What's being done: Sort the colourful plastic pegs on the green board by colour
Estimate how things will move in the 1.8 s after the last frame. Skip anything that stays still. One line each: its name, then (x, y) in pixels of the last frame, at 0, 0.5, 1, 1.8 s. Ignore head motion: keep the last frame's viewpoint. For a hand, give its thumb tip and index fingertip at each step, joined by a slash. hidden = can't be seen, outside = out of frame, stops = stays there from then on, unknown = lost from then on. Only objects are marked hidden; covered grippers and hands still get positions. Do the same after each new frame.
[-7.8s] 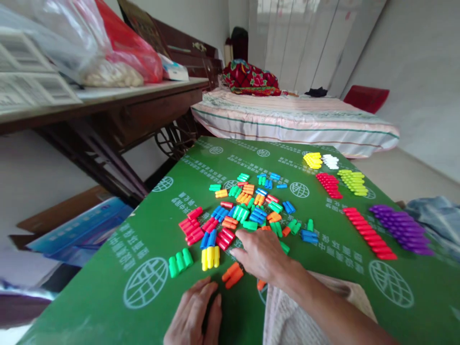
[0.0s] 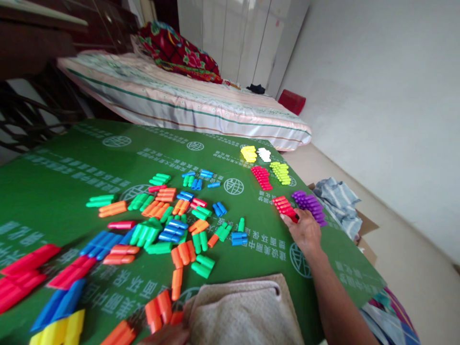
right hand: (286, 214)/(292, 213) (285, 214)/(293, 212) (291, 222)/(295, 219) (271, 246)/(275, 235)

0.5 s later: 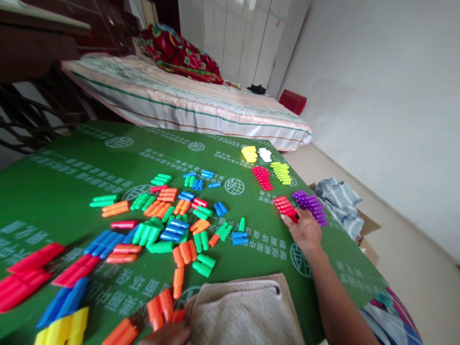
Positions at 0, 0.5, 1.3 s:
right hand: (285, 214)/(293, 211) (291, 222)/(295, 219) (271, 245)/(274, 235)

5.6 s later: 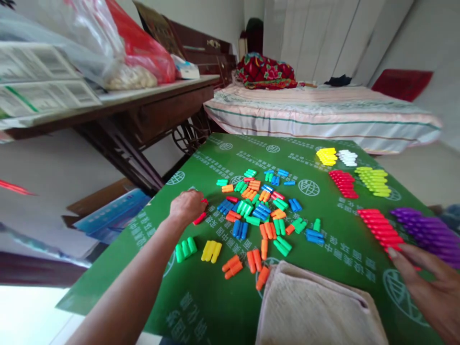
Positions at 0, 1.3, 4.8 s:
red peg block: (203, 203) (284, 238) (291, 256)
left hand: (206, 204)/(204, 204) (289, 237)/(279, 236) unknown

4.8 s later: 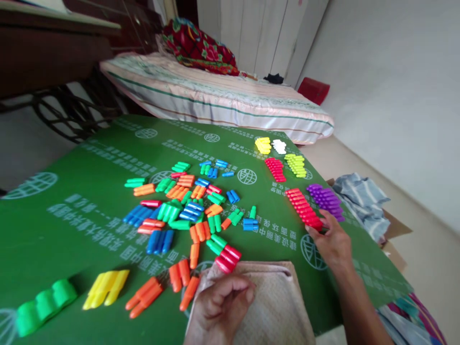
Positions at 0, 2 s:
small red peg piece: (151, 203) (180, 243)
right hand: (308, 224)/(318, 211) (244, 261)/(236, 257)

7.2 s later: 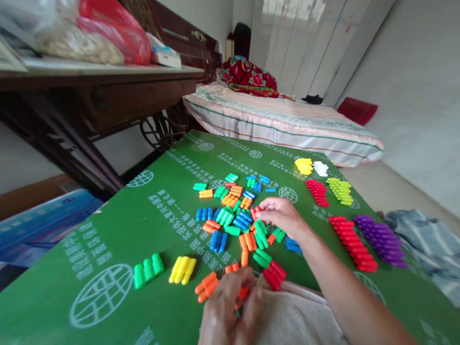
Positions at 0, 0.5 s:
red double peg piece: (255, 213) (288, 232)
right hand: (255, 216)/(257, 215) (290, 231)/(288, 232)

